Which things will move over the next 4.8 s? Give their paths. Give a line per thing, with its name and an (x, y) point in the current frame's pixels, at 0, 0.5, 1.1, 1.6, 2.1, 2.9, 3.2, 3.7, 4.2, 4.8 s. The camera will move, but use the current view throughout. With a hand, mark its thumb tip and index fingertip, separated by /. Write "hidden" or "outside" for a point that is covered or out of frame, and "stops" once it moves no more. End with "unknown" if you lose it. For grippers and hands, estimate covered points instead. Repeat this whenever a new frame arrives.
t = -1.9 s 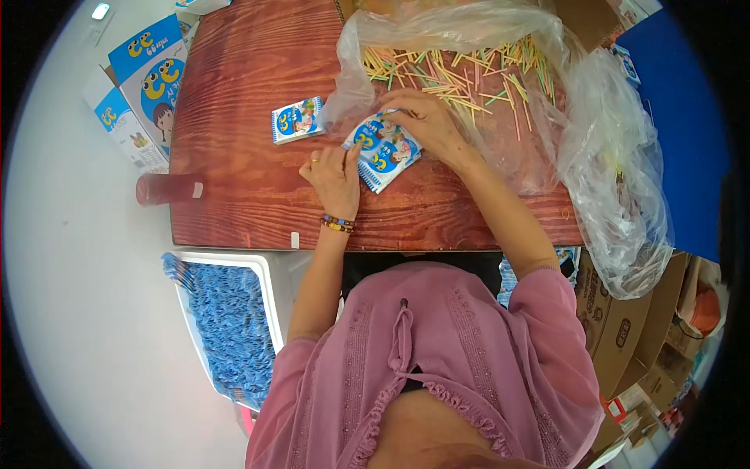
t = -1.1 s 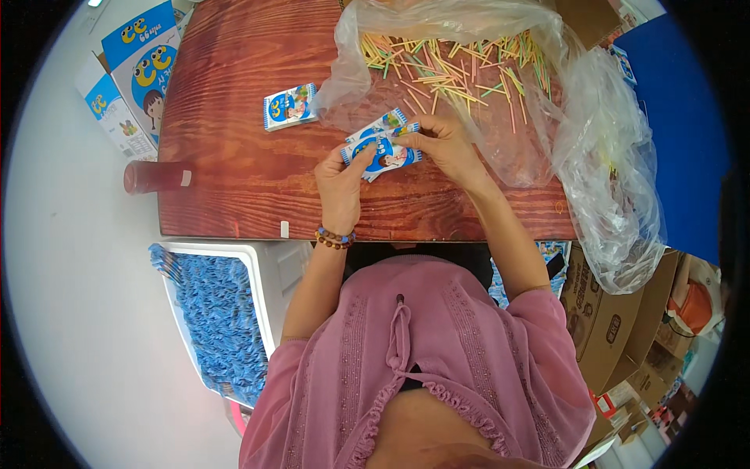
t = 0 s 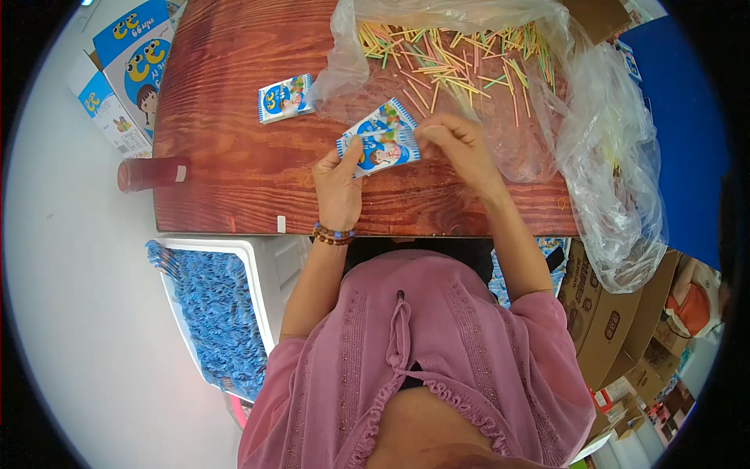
blue and white candy packet: (380, 151) (393, 158) (402, 157) (367, 169) (359, 175) (369, 170) (364, 171) (362, 172) (361, 171) (376, 145)
bunch of colorful candy sticks: hidden hidden hidden hidden hidden hidden hidden (505, 42) (492, 65) (520, 75)
left hand: (355, 142)/(365, 140) (371, 147)/(379, 145) (375, 147)/(387, 145) (341, 160)/(356, 158) (335, 163)/(350, 168) (350, 156)/(367, 158) (339, 161)/(355, 159) (337, 162)/(353, 160) (336, 162)/(353, 161) (352, 138)/(368, 132)
right hand: (420, 142)/(417, 141) (407, 182)/(392, 167) (419, 177)/(411, 170) (484, 69)/(484, 66) (511, 31)/(518, 31) (546, 35)/(541, 40) (515, 33)/(513, 23) (503, 27)/(496, 20) (486, 68)/(489, 61) (522, 67)/(510, 59)

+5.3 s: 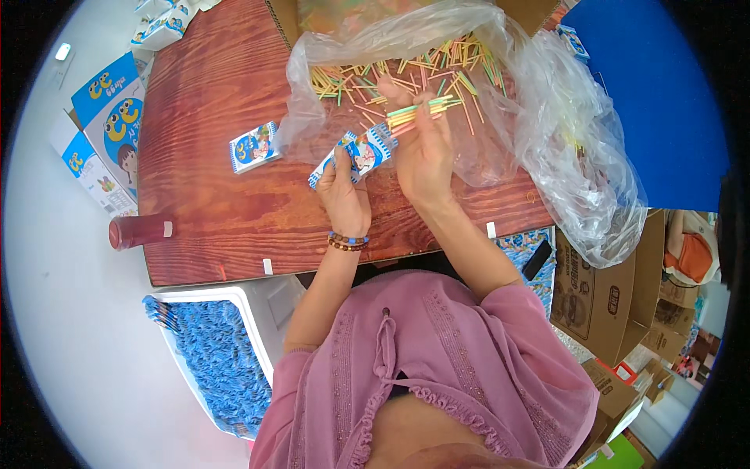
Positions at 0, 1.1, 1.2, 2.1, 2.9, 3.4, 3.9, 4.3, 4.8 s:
blue and white candy packet: (367, 151) (335, 167) (340, 166) (375, 164) (343, 161) (285, 189) (261, 166) stops
left hand: (335, 151)/(348, 147) (311, 175)/(328, 172) (316, 173)/(334, 167) (346, 166)/(362, 155) (321, 170)/(336, 154) (281, 190)/(283, 175) (250, 196)/(236, 188) (329, 184)/(309, 173) (320, 169)/(314, 177)
right hand: (426, 104)/(407, 93) (464, 102)/(461, 97) (455, 104)/(452, 96) (445, 129)/(440, 116) (368, 159)/(358, 130) (300, 178)/(299, 174) (265, 149)/(270, 142) (353, 144)/(356, 129) (360, 130)/(360, 127)

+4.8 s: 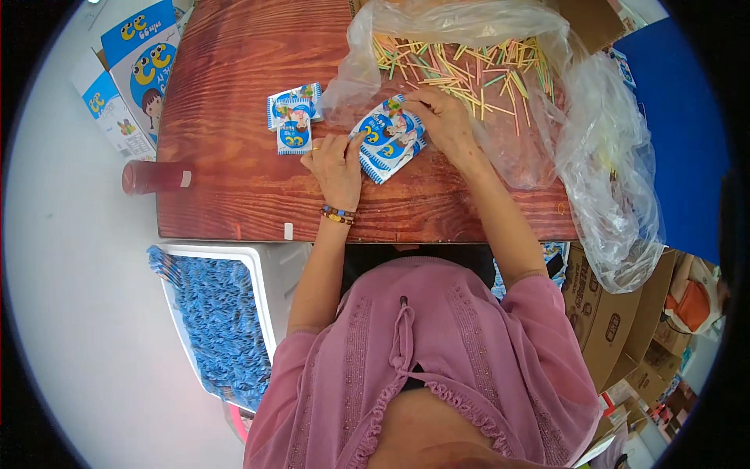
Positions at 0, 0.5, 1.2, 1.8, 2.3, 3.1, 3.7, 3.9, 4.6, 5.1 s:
blue and white candy packet: (382, 128) (369, 137) (388, 154) (398, 161) (397, 163) (387, 161) (360, 172) (359, 175) (361, 172) (364, 170)
bunch of colorful candy sticks: hidden hidden hidden hidden hidden hidden hidden hidden (525, 45) (508, 68)
left hand: (360, 139)/(353, 147) (353, 142)/(355, 136) (371, 153)/(374, 145) (379, 159)/(381, 152) (376, 159)/(378, 153) (358, 157)/(369, 151) (336, 170)/(345, 166) (336, 171)/(346, 167) (339, 170)/(347, 164) (343, 169)/(351, 161)
right hand: (409, 107)/(408, 104) (407, 121)/(403, 123) (409, 147)/(405, 145) (415, 150)/(412, 150) (411, 152)/(408, 155) (448, 137)/(438, 132) (533, 59)/(531, 58) (527, 50)/(531, 54) (523, 54)/(528, 55) (498, 76)/(495, 67)

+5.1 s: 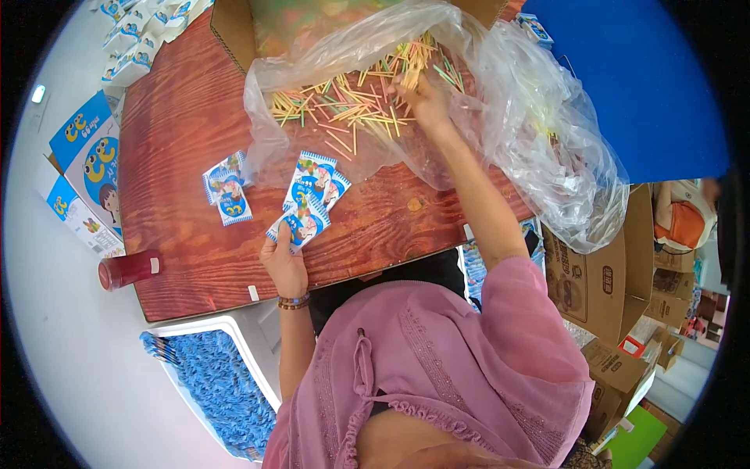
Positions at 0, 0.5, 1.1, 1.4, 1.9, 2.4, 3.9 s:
blue and white candy packet: (300, 222) (296, 224) (291, 226) (291, 227) (299, 217) (355, 159) (307, 168)
bunch of colorful candy sticks: (411, 75) (396, 86) (409, 97) (396, 111) (420, 100) (422, 108) (307, 152)
right hand: (403, 86)/(399, 79) (392, 93)/(391, 88) (402, 99)/(398, 93) (391, 117)/(387, 111) (412, 96)/(403, 97) (430, 87)/(408, 87) (423, 128)/(421, 121)

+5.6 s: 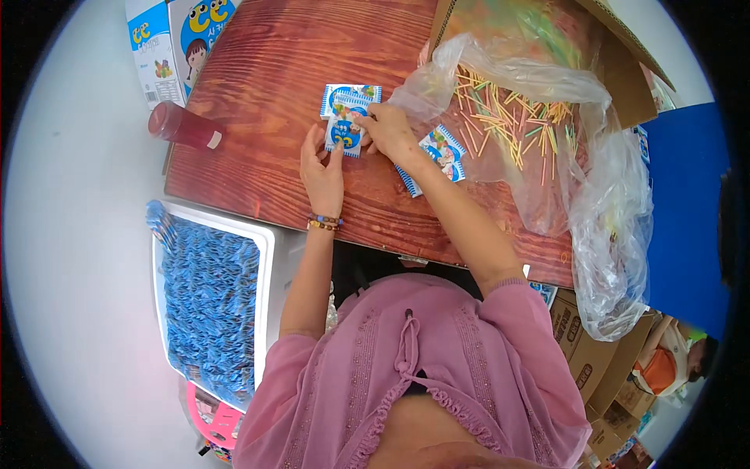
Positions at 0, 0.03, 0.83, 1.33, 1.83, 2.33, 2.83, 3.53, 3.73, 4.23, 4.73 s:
blue and white candy packet: (430, 154) (430, 154) (434, 145) (455, 171) (454, 174) (441, 170) (451, 174) (428, 174) (428, 175) (424, 174) (432, 176)
left hand: (338, 143)/(317, 127) (337, 144)/(316, 128) (409, 164)/(399, 150) (437, 162)/(442, 157) (431, 162)/(437, 157) (417, 156)/(428, 155) (425, 160)/(434, 157) (408, 163)/(418, 162) (410, 164)/(419, 163) (408, 164)/(416, 162) (414, 163)/(422, 161)
right hand: (355, 119)/(363, 128) (356, 119)/(363, 129) (454, 140)/(457, 135) (472, 167)/(467, 163) (468, 169)/(461, 165) (489, 167)/(482, 161) (465, 198)/(458, 183) (548, 90)/(555, 95) (545, 88)/(551, 86) (537, 95)/(541, 88) (542, 103)/(543, 106)

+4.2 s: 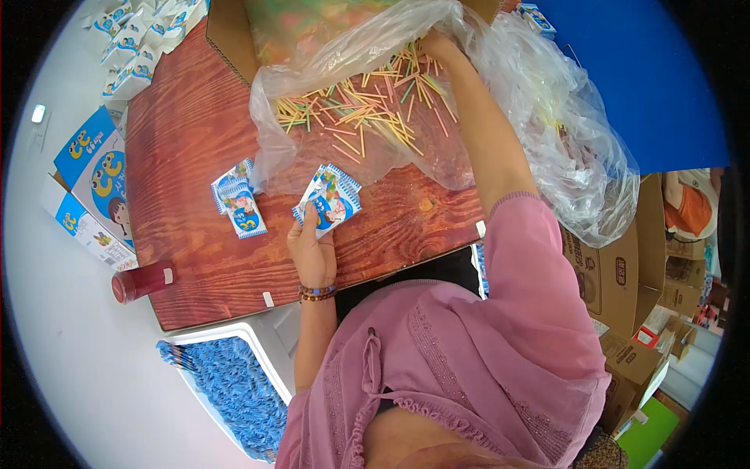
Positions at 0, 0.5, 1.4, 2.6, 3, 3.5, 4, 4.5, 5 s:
blue and white candy packet: (327, 209) (334, 206) (336, 206) (345, 187) (352, 162) (346, 165) (347, 162) (346, 157) (378, 118)
bunch of colorful candy sticks: hidden (429, 43) (420, 97) (431, 100) (399, 116) (383, 130) (382, 132) (371, 132) hidden
left hand: (310, 207)/(318, 199) (314, 204)/(322, 195) (314, 205)/(320, 196) (322, 187)/(330, 178) (329, 165)/(339, 161) (321, 168)/(333, 166) (321, 167)/(332, 164) (321, 165)/(330, 159) (354, 120)/(363, 118)
right hand: (420, 43)/(420, 35) (424, 50)/(427, 52) (413, 97)/(411, 94) (437, 81)/(429, 78) (414, 92)/(403, 83) (395, 106)/(384, 105) (396, 108)/(385, 105) (376, 119)/(368, 118) (412, 82)/(392, 78)

